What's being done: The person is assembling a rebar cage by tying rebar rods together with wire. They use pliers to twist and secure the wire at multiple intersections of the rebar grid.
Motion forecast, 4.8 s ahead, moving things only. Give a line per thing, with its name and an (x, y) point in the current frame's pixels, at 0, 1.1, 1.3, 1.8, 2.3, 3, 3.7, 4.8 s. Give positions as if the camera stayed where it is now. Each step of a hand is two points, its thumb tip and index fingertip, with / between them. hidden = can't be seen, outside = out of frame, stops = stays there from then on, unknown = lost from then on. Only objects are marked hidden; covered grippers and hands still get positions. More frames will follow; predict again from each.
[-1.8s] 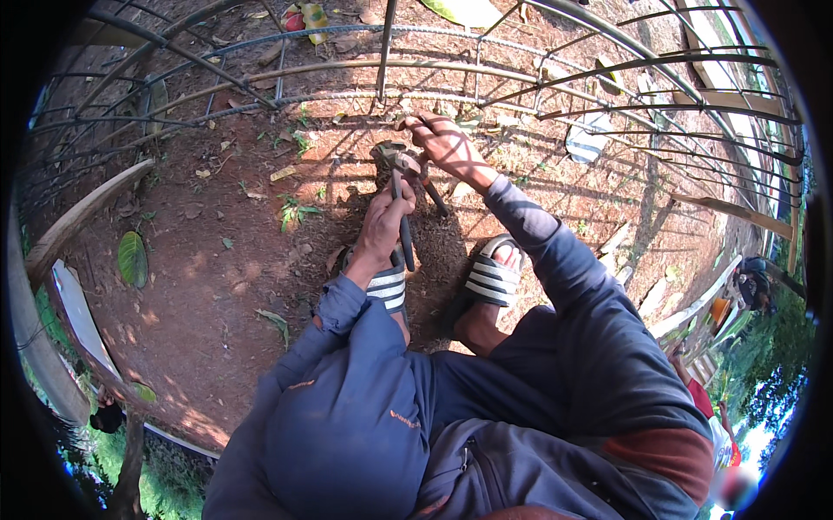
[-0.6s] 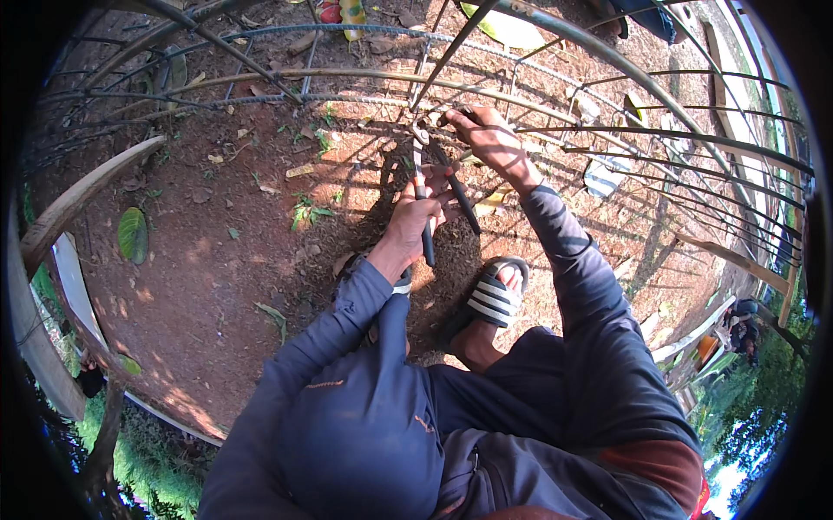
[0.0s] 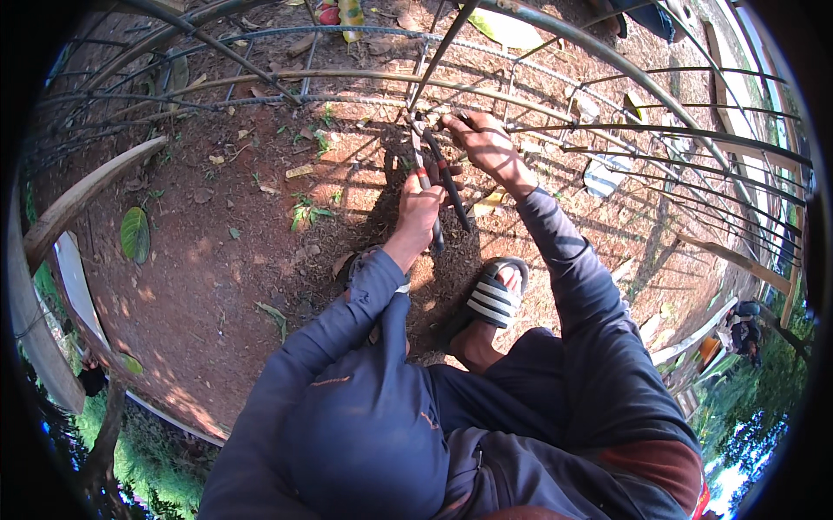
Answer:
black pincer pliers with orange bands: (432, 174) (398, 169) (398, 165) (414, 179) (429, 183) (428, 177) (425, 174) (414, 190)
thin tie wire: (439, 118) (423, 122) (421, 119) (428, 111) (427, 111) (429, 110) (428, 112) (410, 128)
left hand: (443, 187)/(437, 167) (398, 191)/(396, 180) (400, 188)/(401, 178) (418, 208)/(417, 189) (435, 208)/(438, 175) (437, 196)/(430, 169) (436, 185)/(432, 174) (425, 215)/(425, 209)
right hand: (455, 135)/(442, 113) (422, 159)/(432, 127) (426, 136)/(429, 119) (434, 117)/(438, 108) (432, 114)/(439, 107) (442, 118)/(443, 110) (437, 118)/(441, 113) (411, 139)/(420, 139)

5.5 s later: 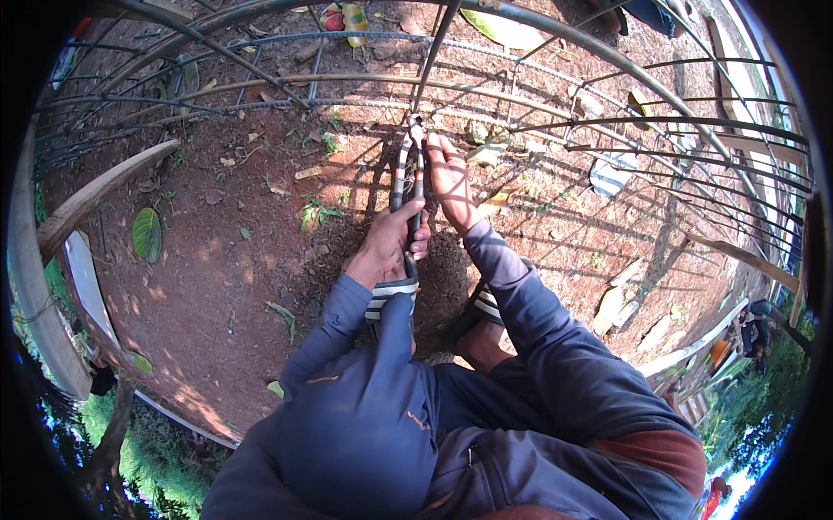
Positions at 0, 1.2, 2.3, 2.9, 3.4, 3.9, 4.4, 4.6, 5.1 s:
black pincer pliers with orange bands: (409, 188) (401, 178) (392, 176) (398, 186) (411, 185) (426, 185) (427, 187) (433, 180) (367, 205)
thin tie wire: (424, 130) hidden hidden hidden hidden (421, 132) (424, 132) (426, 129) (439, 154)
left hand: (421, 202)/(424, 220) (405, 218)/(406, 225) (401, 219)/(394, 227) (399, 221)/(415, 228) (428, 204)/(422, 230) (442, 207)/(441, 219) (440, 199)/(441, 213) (449, 195)/(455, 207) (389, 218)/(398, 218)
right hand: (427, 153)/(424, 142) (392, 191)/(383, 202) (374, 189)/(360, 191) (387, 190)/(384, 185) (403, 186)/(394, 194) (399, 163)/(422, 136) (401, 161)/(427, 139) (409, 162)/(429, 143) (451, 150)/(438, 147)

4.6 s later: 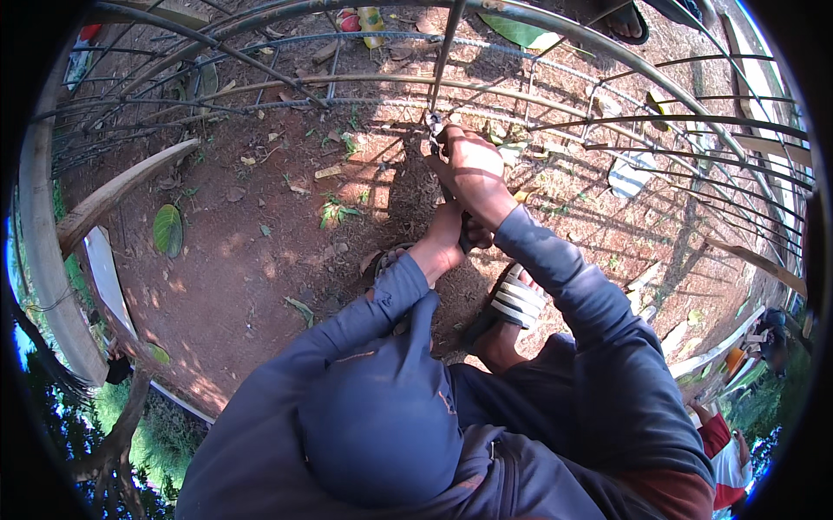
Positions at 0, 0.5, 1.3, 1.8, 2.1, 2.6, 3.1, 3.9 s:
black pincer pliers with orange bands: (450, 179) (385, 204) (336, 187) stops
thin tie wire: (442, 129) (455, 153) (485, 177) (487, 135) (511, 133) (425, 253) (454, 182) (490, 165)
left hand: (467, 194)/(472, 206) (407, 217)/(416, 217) (457, 170)/(488, 157) (511, 202)/(517, 181) (487, 253)/(505, 241) (311, 114)/(341, 93) (450, 181)/(439, 166) (462, 211)/(476, 207)
right hand: (426, 161)/(446, 143) (467, 149)/(455, 146) (506, 167)/(497, 177) (496, 143)/(492, 148) (539, 115)/(523, 123) (437, 256)/(435, 261) (469, 179)/(447, 168) (524, 127)/(499, 133)

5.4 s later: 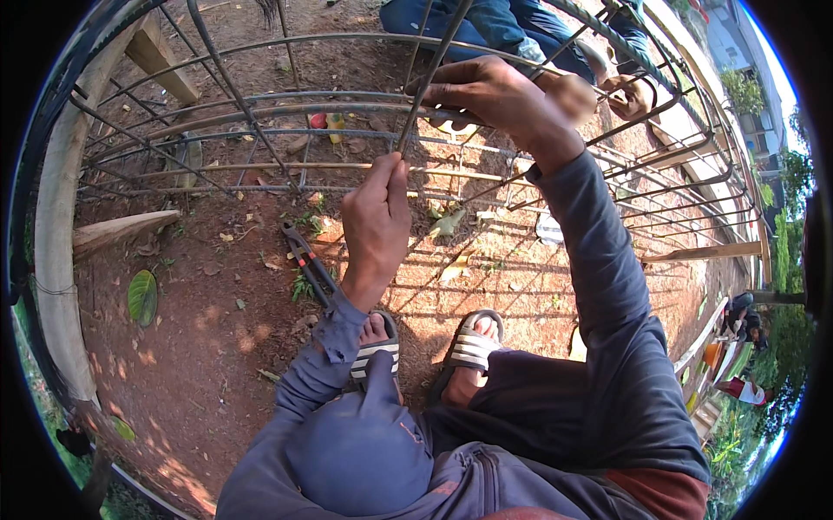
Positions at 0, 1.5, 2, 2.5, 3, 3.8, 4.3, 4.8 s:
black pincer pliers with orange bands: (307, 263) (307, 263) (307, 263) (307, 263) (307, 263) (304, 261) (308, 257) (410, 230)
thin tie wire: (406, 127) (408, 108) (402, 122) (403, 131) (425, 123) (418, 114) stops
left hand: (400, 166)/(397, 159) (392, 94)/(386, 103) (385, 153)/(386, 130) (379, 145)/(386, 140) (433, 144)/(441, 130) (333, 277)/(301, 250) (326, 276)/(318, 264) (421, 300)/(418, 273)
right hand: (425, 92)/(421, 91) (413, 130)/(425, 128) (419, 130)/(428, 128) (426, 141)/(420, 125) (424, 143)/(433, 110) (443, 125)/(432, 109) (460, 135)/(437, 113) (450, 133)/(434, 110)

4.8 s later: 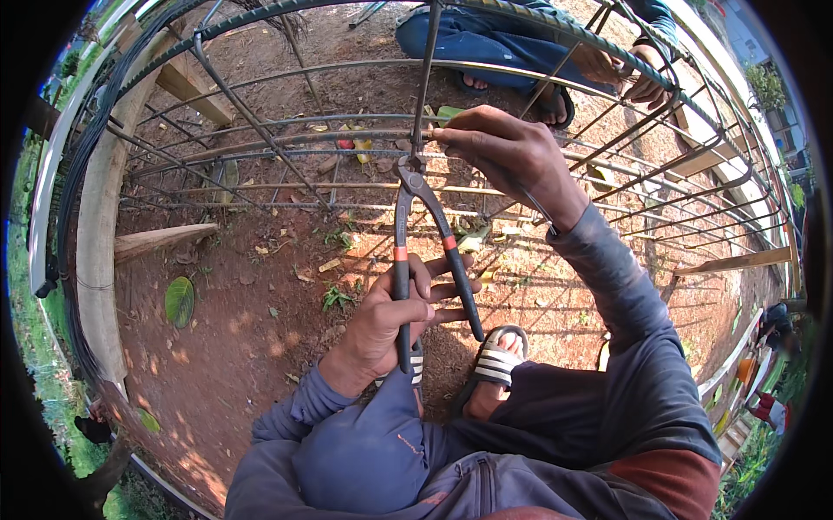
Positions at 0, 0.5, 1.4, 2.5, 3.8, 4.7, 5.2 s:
black pincer pliers with orange bands: (424, 247) (444, 246) (445, 239) (400, 236) (383, 229) (418, 225) (432, 232)
thin tie wire: (426, 139) (426, 139) (421, 140) (407, 155) hidden hidden hidden
left hand: (430, 312)/(428, 288) (449, 307)/(445, 284) (447, 292)/(444, 272) (388, 288)/(380, 269) (361, 304)/(344, 288) (417, 298)/(426, 312) (432, 302)/(433, 310)
right hand: (458, 155)/(439, 134) (457, 158)/(440, 137) (454, 161)/(436, 140) (382, 195)/(392, 200) (359, 237)/(353, 222) (376, 241)/(354, 232) (420, 211)/(371, 222)

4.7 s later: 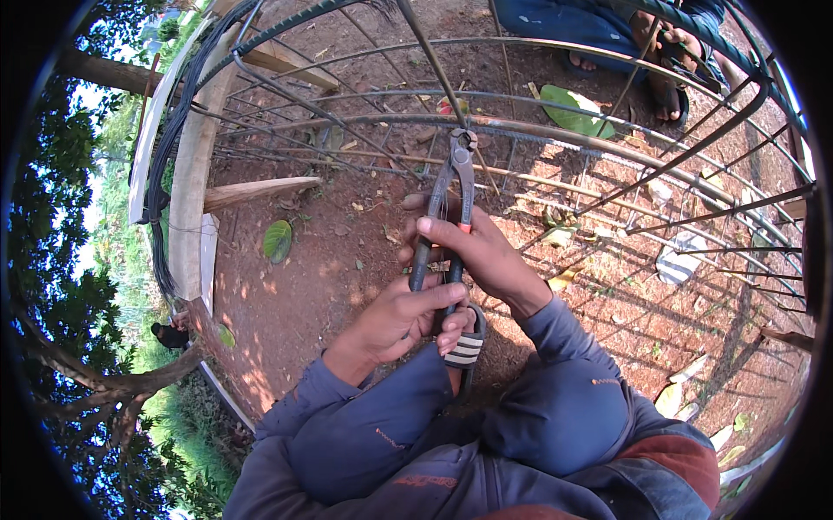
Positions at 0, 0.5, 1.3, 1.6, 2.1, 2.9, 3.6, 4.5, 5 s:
black pincer pliers with orange bands: (446, 218) (467, 230) (524, 223) (438, 263) (424, 274) (434, 294) stops
thin tie wire: hidden hidden hidden (504, 248) (484, 205) (472, 222) (485, 243) (493, 245) (517, 254)
left hand: (454, 287)/(463, 302) (462, 294)/(467, 302) (432, 303)/(444, 300) (421, 299)/(423, 313) (422, 308)/(410, 308) (452, 247)/(446, 238) (478, 243)/(479, 237) (478, 247)/(479, 246) (507, 257)/(512, 260)
right hand: (419, 224)/(410, 211) (466, 202)/(429, 203) (454, 241)/(464, 242) (498, 254)/(509, 259) (490, 215)/(488, 205) (490, 215)/(492, 205) (494, 245)/(498, 239) (507, 252)/(510, 249) (534, 248)/(530, 236)

